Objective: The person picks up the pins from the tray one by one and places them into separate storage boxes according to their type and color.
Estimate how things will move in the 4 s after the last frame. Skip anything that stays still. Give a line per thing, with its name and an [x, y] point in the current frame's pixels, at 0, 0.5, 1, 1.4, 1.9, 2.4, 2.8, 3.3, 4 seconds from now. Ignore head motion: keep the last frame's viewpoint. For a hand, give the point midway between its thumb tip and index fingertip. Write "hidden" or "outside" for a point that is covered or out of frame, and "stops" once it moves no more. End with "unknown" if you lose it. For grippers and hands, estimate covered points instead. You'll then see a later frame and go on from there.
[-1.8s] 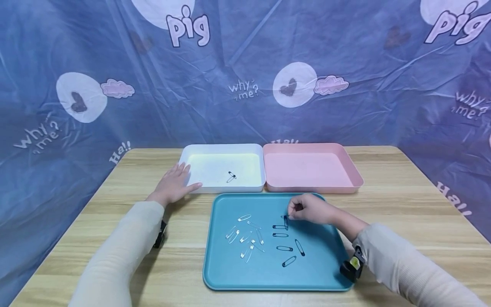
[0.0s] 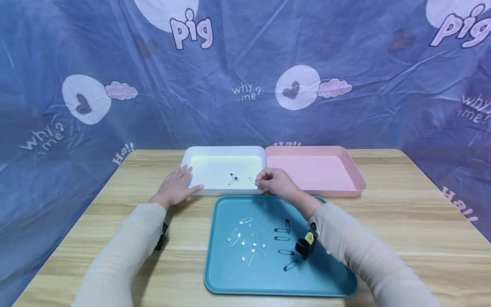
black safety pin: [253, 181] [244, 177] [238, 176] [234, 176] [230, 176] [228, 178] stops
right hand: [261, 184] [252, 179] [245, 176] [243, 176] [238, 177] [237, 179] [235, 180] [236, 177] [241, 173]

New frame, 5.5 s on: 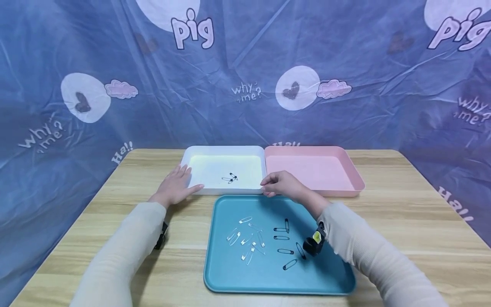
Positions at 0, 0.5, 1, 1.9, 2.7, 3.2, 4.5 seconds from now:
black safety pin: [286, 225] [286, 225] [286, 225] [288, 226] [291, 231] [291, 229] [259, 190]
right hand: [266, 189] [279, 202] [285, 211] [293, 224] [300, 231] [303, 230] [269, 195]

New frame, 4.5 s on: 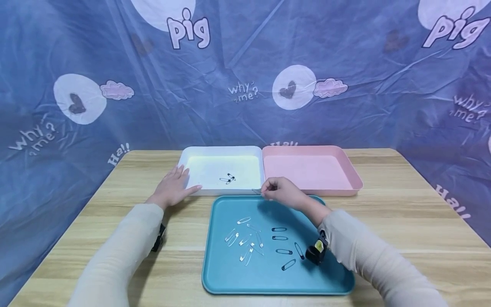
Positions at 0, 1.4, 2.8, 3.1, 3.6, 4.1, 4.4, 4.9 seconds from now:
black safety pin: [257, 190] [238, 173] [229, 175] stops
right hand: [267, 195] [245, 176] [237, 175] [235, 175] [237, 173] [240, 171] [244, 173] [250, 179]

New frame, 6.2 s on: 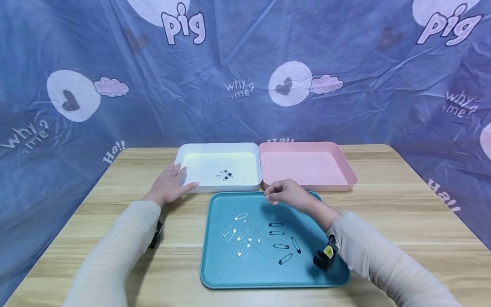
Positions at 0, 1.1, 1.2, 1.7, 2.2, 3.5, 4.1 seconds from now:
black safety pin: [276, 224] [276, 224] [276, 224] [276, 224] [274, 223] [259, 206] [248, 188]
right hand: [270, 199] [283, 214] [284, 215] [284, 222] [282, 226] [267, 208] [257, 193]

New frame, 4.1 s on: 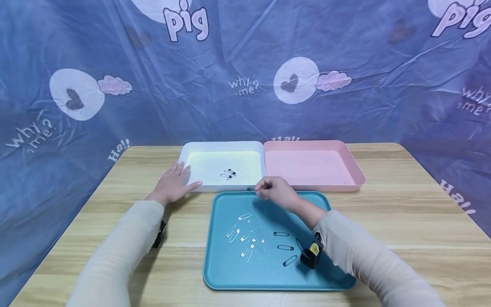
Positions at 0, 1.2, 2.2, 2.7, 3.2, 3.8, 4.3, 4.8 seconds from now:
black safety pin: [252, 189] [238, 171] [231, 168] [229, 170] stops
right hand: [262, 194] [246, 175] [238, 170] [236, 169] [236, 169] [240, 170] [240, 172] [247, 177]

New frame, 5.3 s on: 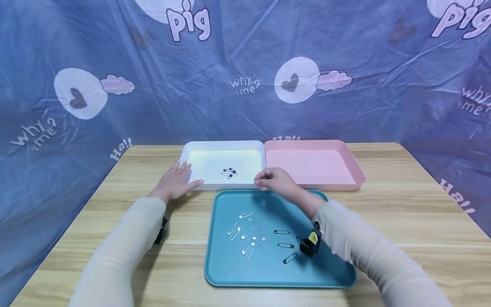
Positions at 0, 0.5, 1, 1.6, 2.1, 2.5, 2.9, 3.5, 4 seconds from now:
right hand: [259, 182] [271, 195] [282, 210] [297, 223] [303, 231] [305, 239] [304, 244] [308, 246] [311, 247]

